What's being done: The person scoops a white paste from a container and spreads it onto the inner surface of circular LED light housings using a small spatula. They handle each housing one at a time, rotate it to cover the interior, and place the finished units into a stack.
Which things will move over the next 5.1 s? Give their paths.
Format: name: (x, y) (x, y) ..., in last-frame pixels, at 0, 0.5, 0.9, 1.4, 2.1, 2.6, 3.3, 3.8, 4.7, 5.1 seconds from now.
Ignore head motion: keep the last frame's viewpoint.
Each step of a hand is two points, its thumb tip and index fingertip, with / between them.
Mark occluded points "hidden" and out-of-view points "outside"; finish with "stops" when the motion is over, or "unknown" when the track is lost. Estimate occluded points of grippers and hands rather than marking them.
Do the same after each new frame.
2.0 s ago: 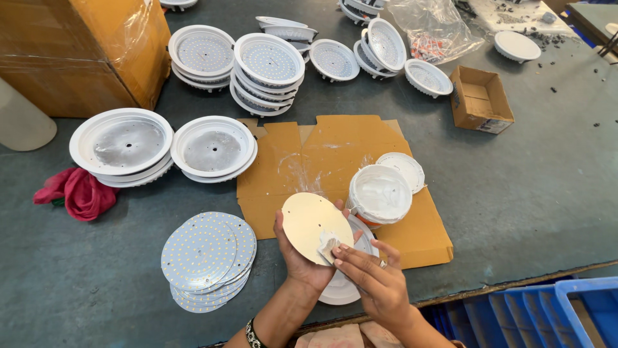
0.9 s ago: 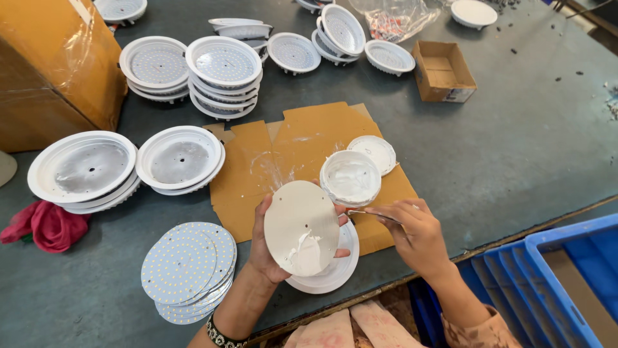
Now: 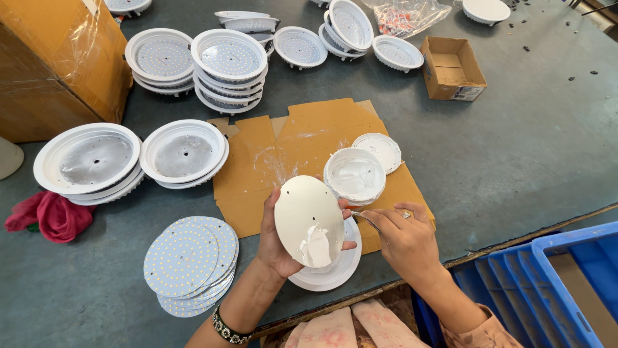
round LED circuit board disc: (309, 221) (311, 221) (296, 217) (292, 229) (298, 228) (300, 228) (299, 228) (306, 243) (300, 231) (297, 220)
small metal spatula: (360, 215) (356, 218) (362, 221) (364, 222) (365, 225) (364, 224) (364, 231) (365, 224) (340, 245) (364, 248)
left hand: (272, 187)/(324, 182) (272, 187)/(320, 178) (249, 187)/(307, 174) (246, 194)/(313, 180) (257, 191)/(321, 180) (260, 192)/(324, 180) (260, 192)/(322, 181) (273, 233)/(324, 195) (252, 216)/(294, 192) (253, 206)/(297, 181)
right hand: (379, 221)/(366, 210) (376, 230)/(361, 217) (377, 231)/(368, 218) (371, 226)/(366, 217) (369, 228)/(367, 220) (369, 228)/(366, 221) (373, 234)/(364, 226) (372, 234)/(368, 219) (355, 264)/(338, 255) (372, 258)/(367, 246)

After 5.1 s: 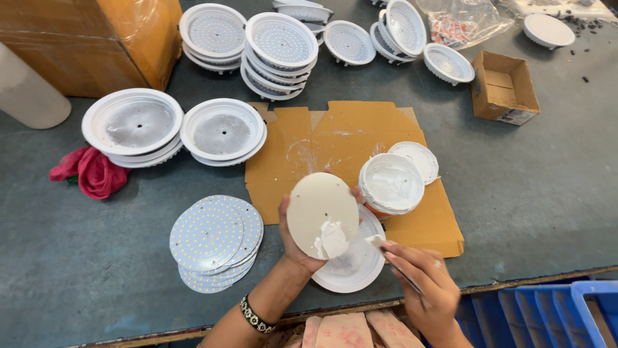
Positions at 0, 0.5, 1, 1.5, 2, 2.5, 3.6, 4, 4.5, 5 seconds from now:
round LED circuit board disc: (323, 216) (336, 222) (329, 220) (332, 221) (320, 224) (335, 230) (350, 245) (355, 247) (350, 234) (355, 240)
small metal spatula: (388, 255) (347, 242) (343, 248) (357, 240) (383, 247) (353, 243) (371, 212) (364, 222) (365, 244) (361, 208)
left hand: (283, 194)/(328, 176) (306, 201)/(349, 182) (295, 199)/(338, 178) (304, 195)/(346, 182) (288, 190)/(338, 184) (306, 202)/(348, 186) (330, 217)/(358, 197) (332, 216)/(358, 200) (327, 208)/(347, 191) (335, 215)/(353, 192)
right hand: (394, 267)/(392, 254) (367, 257)/(353, 243) (368, 262)/(354, 252) (375, 255)/(365, 245) (390, 254)/(385, 242) (371, 255)/(361, 245) (382, 223)/(376, 211) (376, 237)/(372, 225) (380, 255)/(377, 246) (378, 224)/(372, 211)

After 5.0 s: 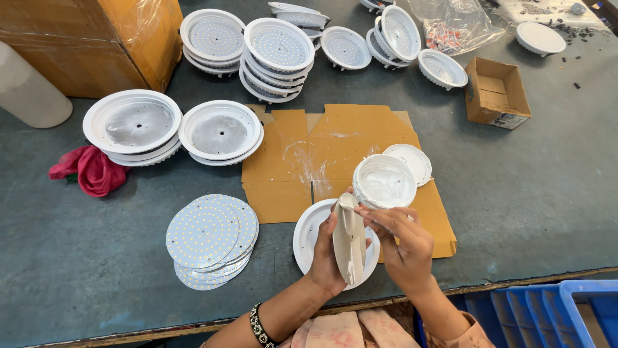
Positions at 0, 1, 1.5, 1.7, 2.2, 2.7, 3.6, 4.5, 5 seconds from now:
round LED circuit board disc: (350, 240) (337, 222) (341, 228) (341, 228) (346, 232) (347, 230) (337, 219) (351, 242) (338, 217)
small metal spatula: (355, 208) (342, 258) (339, 240) (349, 244) (348, 226) (349, 252) (375, 252) (372, 235) (388, 237)
left hand: (330, 215)/(348, 193) (305, 195)/(334, 183) (318, 204)/(343, 184) (319, 204)/(343, 182) (323, 211)/(345, 188) (316, 196)/(352, 190) (300, 193)/(342, 172) (338, 248)/(356, 189) (313, 203)/(343, 172)
right hand: (372, 223)/(366, 211) (358, 276)/(355, 262) (357, 259)/(351, 246) (368, 257)/(360, 245) (363, 242)/(361, 229) (372, 265)/(361, 260) (386, 268)/(385, 255) (367, 235)/(368, 221) (387, 241)/(388, 226)

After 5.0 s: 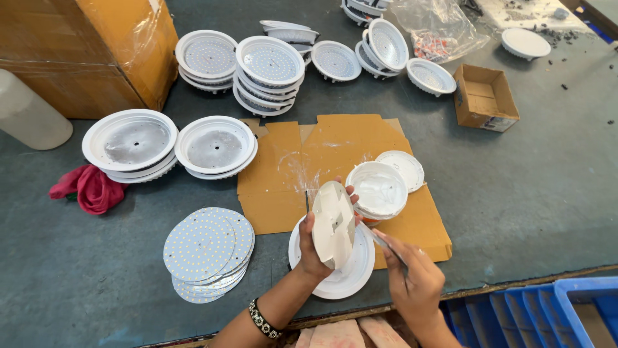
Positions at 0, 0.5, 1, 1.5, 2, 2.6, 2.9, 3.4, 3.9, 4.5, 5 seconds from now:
round LED circuit board disc: (333, 225) (334, 236) (338, 237) (336, 232) (345, 238) (342, 236) (350, 249) (341, 239) (339, 239) (332, 227) (320, 232)
small metal spatula: (382, 244) (359, 234) (364, 228) (353, 255) (347, 222) (390, 253) (381, 227) (383, 236) (362, 229) (372, 248) (348, 242)
left hand: (307, 212)/(337, 181) (304, 219)/(346, 189) (307, 223)/(349, 190) (305, 214)/(343, 190) (314, 219)/(355, 193) (311, 220)/(353, 191) (327, 240)/(359, 198) (315, 228)/(349, 191) (310, 210)/(359, 198) (302, 195)/(350, 191) (288, 199)/(335, 196)
right hand: (382, 247)/(382, 232) (368, 246)/(364, 230) (378, 243)/(374, 228) (360, 273)/(359, 261) (372, 239)/(364, 226) (398, 261)/(396, 248) (381, 231)/(383, 217) (386, 244)/(385, 230) (377, 244)/(370, 235) (394, 263)/(387, 254) (362, 253)/(357, 244)

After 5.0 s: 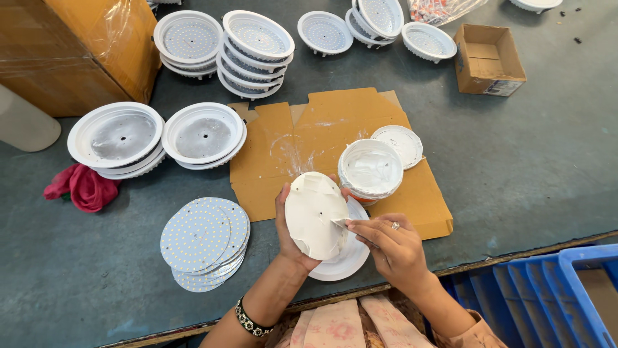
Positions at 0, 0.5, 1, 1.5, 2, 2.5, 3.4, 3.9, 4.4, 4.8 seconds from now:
round LED circuit board disc: (317, 216) (307, 209) (323, 227) (328, 219) (328, 224) (334, 226) (317, 214) (325, 231) (326, 231) (316, 220)
small metal spatula: (345, 224) (343, 252) (377, 215) (324, 212) (337, 209) (356, 211) (353, 231) (367, 212) (343, 212) (370, 222)
left hand: (282, 184)/(330, 178) (267, 181)/(315, 174) (297, 220)/(335, 177) (305, 214)/(333, 175) (306, 221)/(333, 174) (320, 230)/(336, 173) (282, 200)/(323, 164) (300, 232)/(337, 177) (309, 236)/(333, 178) (277, 206)/(327, 169)
right hand: (359, 234)/(353, 225) (367, 261)/(358, 253) (379, 217)/(378, 205) (331, 237)/(329, 219) (348, 224)/(345, 210) (356, 211)/(355, 196) (367, 242)/(363, 229) (373, 214)/(374, 201) (351, 225)/(350, 211) (367, 221)/(365, 205)

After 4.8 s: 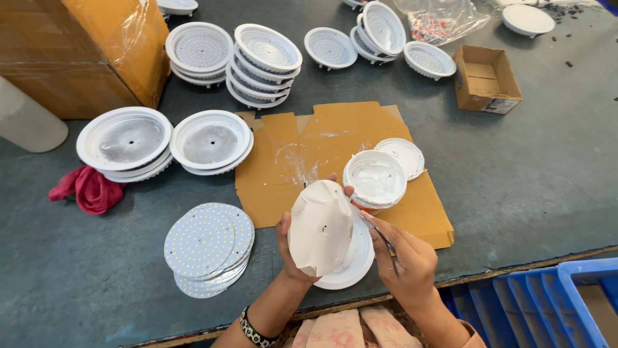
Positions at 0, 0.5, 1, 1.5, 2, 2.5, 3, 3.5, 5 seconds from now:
round LED circuit board disc: (321, 228) (297, 224) (262, 229) (280, 234) (303, 246) (64, 249) (77, 238) (84, 241) (304, 224)
small metal spatula: (375, 231) (338, 257) (353, 259) (355, 272) (359, 272) (359, 272) (359, 272) (359, 272) hidden
white round light housing stack: (211, 141) (211, 141) (211, 141) (211, 141) (211, 141) (211, 141) (211, 141) (228, 144) (229, 170)
left hand: (283, 212)/(332, 178) (252, 207)/(308, 175) (213, 210)/(270, 187) (232, 218)/(292, 191) (259, 236)/(310, 194) outside/(12, 203) (15, 281)/(33, 207) (23, 284)/(32, 214) (257, 222)/(316, 174)
right hand: (371, 230)/(369, 214) (369, 262)/(352, 256) (369, 272)/(358, 264) (351, 307)/(353, 274) (355, 295)/(362, 270) (410, 261)/(415, 248) (361, 236)/(360, 218) (262, 168)/(259, 163) (367, 247)/(343, 248)

